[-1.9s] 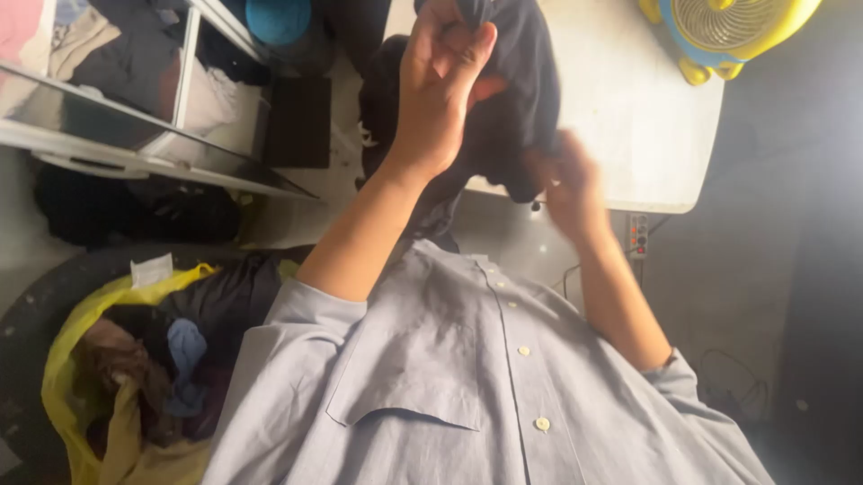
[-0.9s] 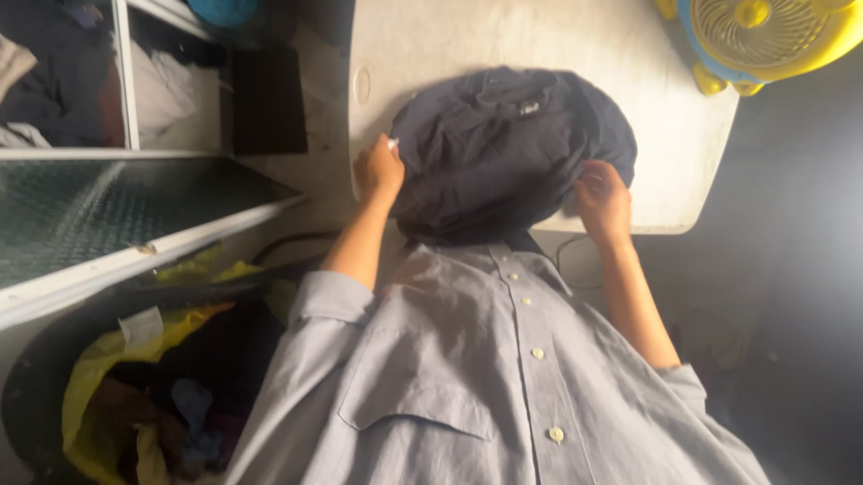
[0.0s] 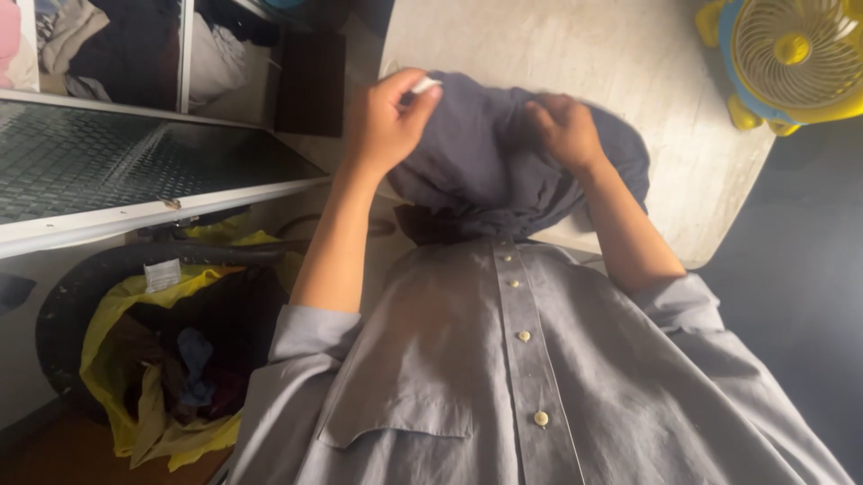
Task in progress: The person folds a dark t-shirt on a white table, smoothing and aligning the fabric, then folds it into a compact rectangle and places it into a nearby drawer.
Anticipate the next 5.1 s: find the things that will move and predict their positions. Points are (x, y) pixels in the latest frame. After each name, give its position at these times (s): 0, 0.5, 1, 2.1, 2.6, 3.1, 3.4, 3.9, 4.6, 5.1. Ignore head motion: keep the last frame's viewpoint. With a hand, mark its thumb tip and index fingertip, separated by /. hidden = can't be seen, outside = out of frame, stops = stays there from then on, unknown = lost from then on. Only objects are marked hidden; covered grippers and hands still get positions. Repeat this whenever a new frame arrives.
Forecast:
dark t-shirt with white lettering: (512, 159) (538, 140) (530, 166) (519, 135) (522, 129) (500, 142) (534, 118) (548, 114) (534, 98) (530, 124)
left hand: (441, 102)/(435, 89) (429, 73)/(422, 46) (557, 98)/(556, 68) (483, 33)/(477, 11) (571, 128)/(572, 78) (512, 87)/(530, 47) (487, 64)/(492, 20) (499, 25)/outside (370, 1)/outside (429, 66)/(420, 58)
right hand: (531, 106)/(537, 101) (627, 47)/(631, 45) (570, 111)/(577, 73) (592, 112)/(623, 71) (607, 112)/(602, 76) (566, 94)/(573, 63) (647, 62)/(669, 53) (684, 106)/(701, 71) (714, 49)/(730, 31) (675, 93)/(670, 114)

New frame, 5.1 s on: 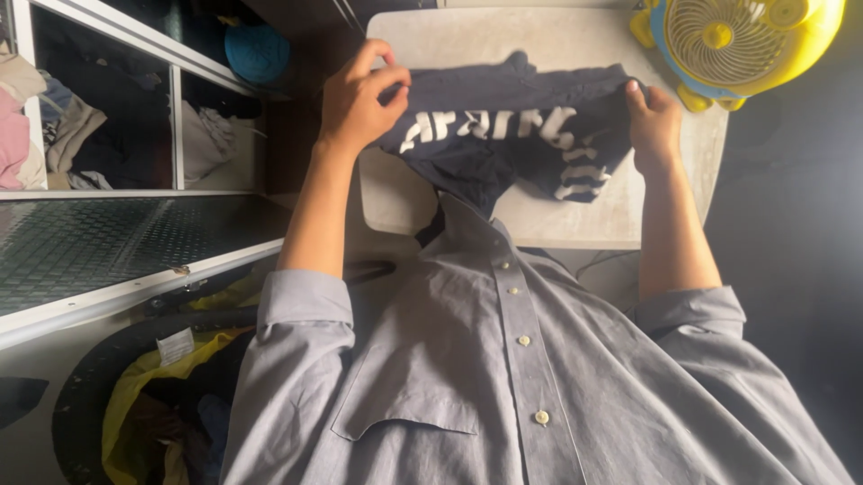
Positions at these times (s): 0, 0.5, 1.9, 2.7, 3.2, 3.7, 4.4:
dark t-shirt with white lettering: (506, 132) (514, 142) (414, 174) (560, 314) (535, 216) (508, 141) (501, 146)
left hand: (406, 94)/(397, 88) (397, 138)/(394, 130) (250, 144)/(238, 123) (411, 269)/(411, 258) unknown
right hand: (630, 84)/(630, 103) (639, 102)/(644, 84) (570, 119)/(576, 94) (719, 306)/(719, 290) (747, 167)/(762, 161) (697, 88)/(712, 96) (634, 112)/(648, 109)

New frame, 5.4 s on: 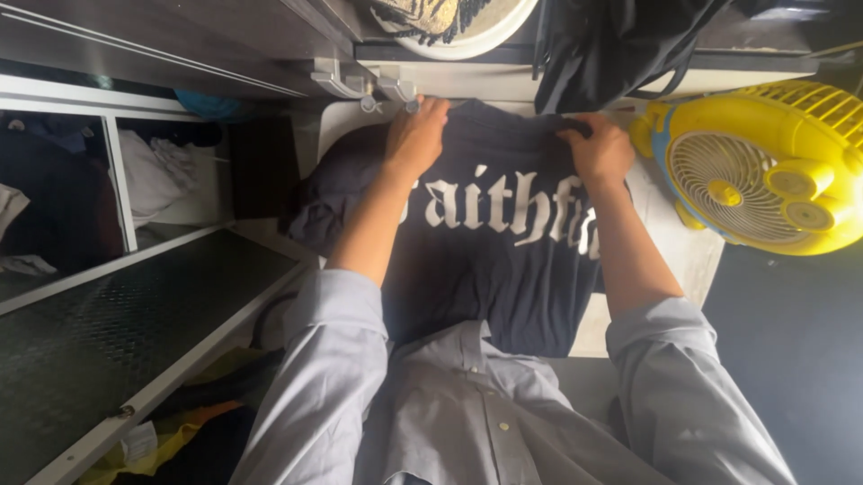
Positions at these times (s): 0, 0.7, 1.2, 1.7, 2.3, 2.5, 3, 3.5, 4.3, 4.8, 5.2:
dark t-shirt with white lettering: (479, 229) (485, 230) (492, 234) (488, 238) (506, 250) (511, 242) (528, 236) (527, 227) (526, 227) (484, 235) (473, 233)
left hand: (442, 122)/(447, 108) (451, 193)/(452, 149) (512, 216)/(525, 194) (556, 264)/(571, 254) (599, 263)/(616, 237) (581, 237)/(596, 213) (566, 160)/(566, 131) (584, 128)/(579, 117) (509, 186)/(510, 145) (326, 208)/(286, 199) (306, 206)/(302, 201)
right hand: (559, 135)/(575, 121) (638, 277)/(642, 262) (624, 301)/(654, 268) (620, 309)/(657, 291) (724, 336)/(724, 332) (753, 312)/(759, 314) (682, 263)/(719, 252) (707, 251)/(713, 249) (571, 228)/(616, 198) (450, 236)/(470, 195) (438, 236)/(464, 190)

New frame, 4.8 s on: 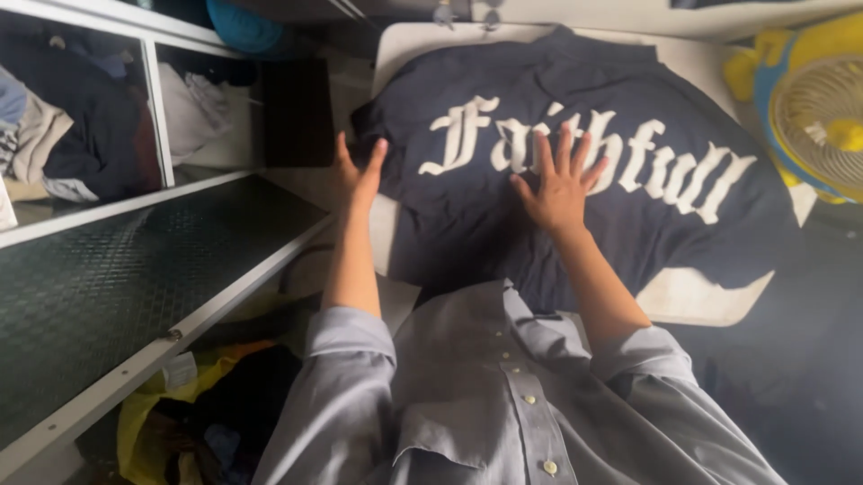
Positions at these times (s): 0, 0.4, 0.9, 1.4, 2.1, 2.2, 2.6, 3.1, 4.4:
dark t-shirt with white lettering: (553, 178) (541, 176) (533, 177) (521, 171) (506, 161) (509, 160) (517, 158) (519, 161) (546, 182)
left hand: (384, 141)/(339, 131) (361, 138)/(353, 136) (342, 125)/(335, 121) (333, 129)/(337, 138) (296, 113)/(328, 108) (296, 119)/(325, 109) (336, 136)/(329, 121) (287, 152)/(292, 155) (414, 203)/(380, 186)
right hand: (515, 179)/(542, 133) (501, 178)/(534, 128) (500, 180)/(535, 128) (473, 140)/(487, 121) (423, 77)/(422, 56) (432, 78)/(430, 49) (432, 90)/(433, 42) (387, 149)/(383, 86) (596, 263)/(640, 255)

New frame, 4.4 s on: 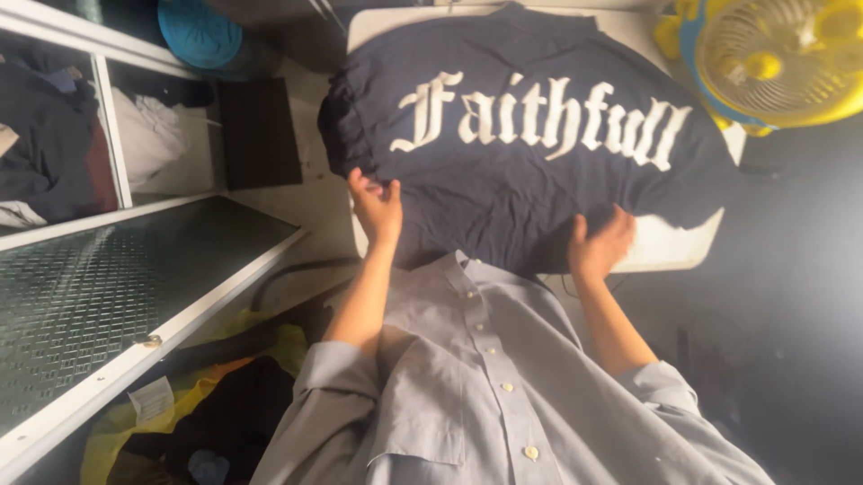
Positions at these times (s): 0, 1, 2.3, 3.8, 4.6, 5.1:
dark t-shirt with white lettering: (519, 145) (532, 157) (536, 164) (542, 162) (533, 134) (531, 138)
left hand: (396, 182)/(362, 169) (378, 178)/(358, 158) (388, 205)/(379, 200) (417, 235)/(415, 224) (497, 73)/(489, 26) (456, 77)/(442, 36)
right hand: (574, 217)/(612, 202) (638, 214)/(640, 214) (629, 247)/(627, 237) (593, 227)/(622, 199) (525, 89)/(563, 40) (537, 89)/(569, 46)

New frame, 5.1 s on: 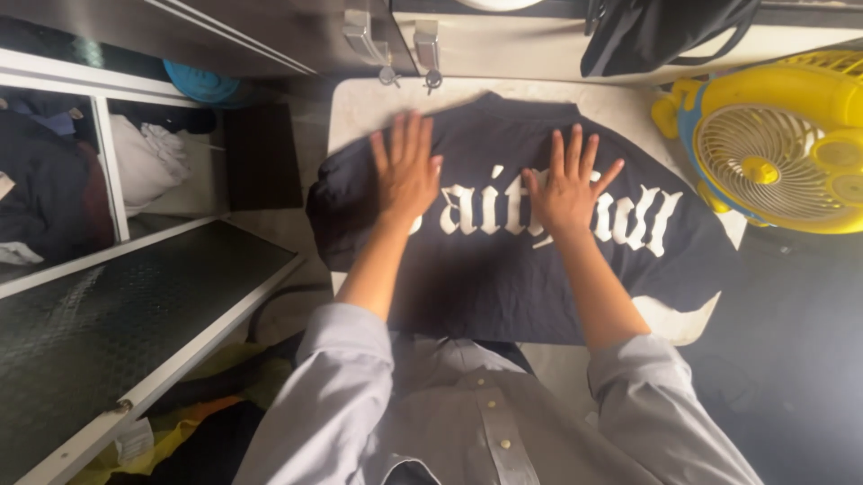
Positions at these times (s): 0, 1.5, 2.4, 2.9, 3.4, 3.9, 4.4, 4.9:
dark t-shirt with white lettering: (512, 226) (517, 268) (531, 252) (558, 253) (546, 239) (540, 246) (560, 241) (553, 229)
left hand: (437, 159)/(423, 119) (431, 308)/(426, 274) (412, 337)/(400, 333) (467, 357)/(465, 349) (456, 355)/(447, 352) (489, 352)/(481, 353) (467, 276)/(465, 271) (473, 150)/(494, 127)
right hand: (522, 175)/(559, 134) (445, 239)/(462, 223) (538, 227)/(530, 202) (605, 223)/(589, 207) (601, 217)/(588, 211) (601, 211)/(589, 197) (586, 227)/(591, 212) (607, 229)/(609, 219)

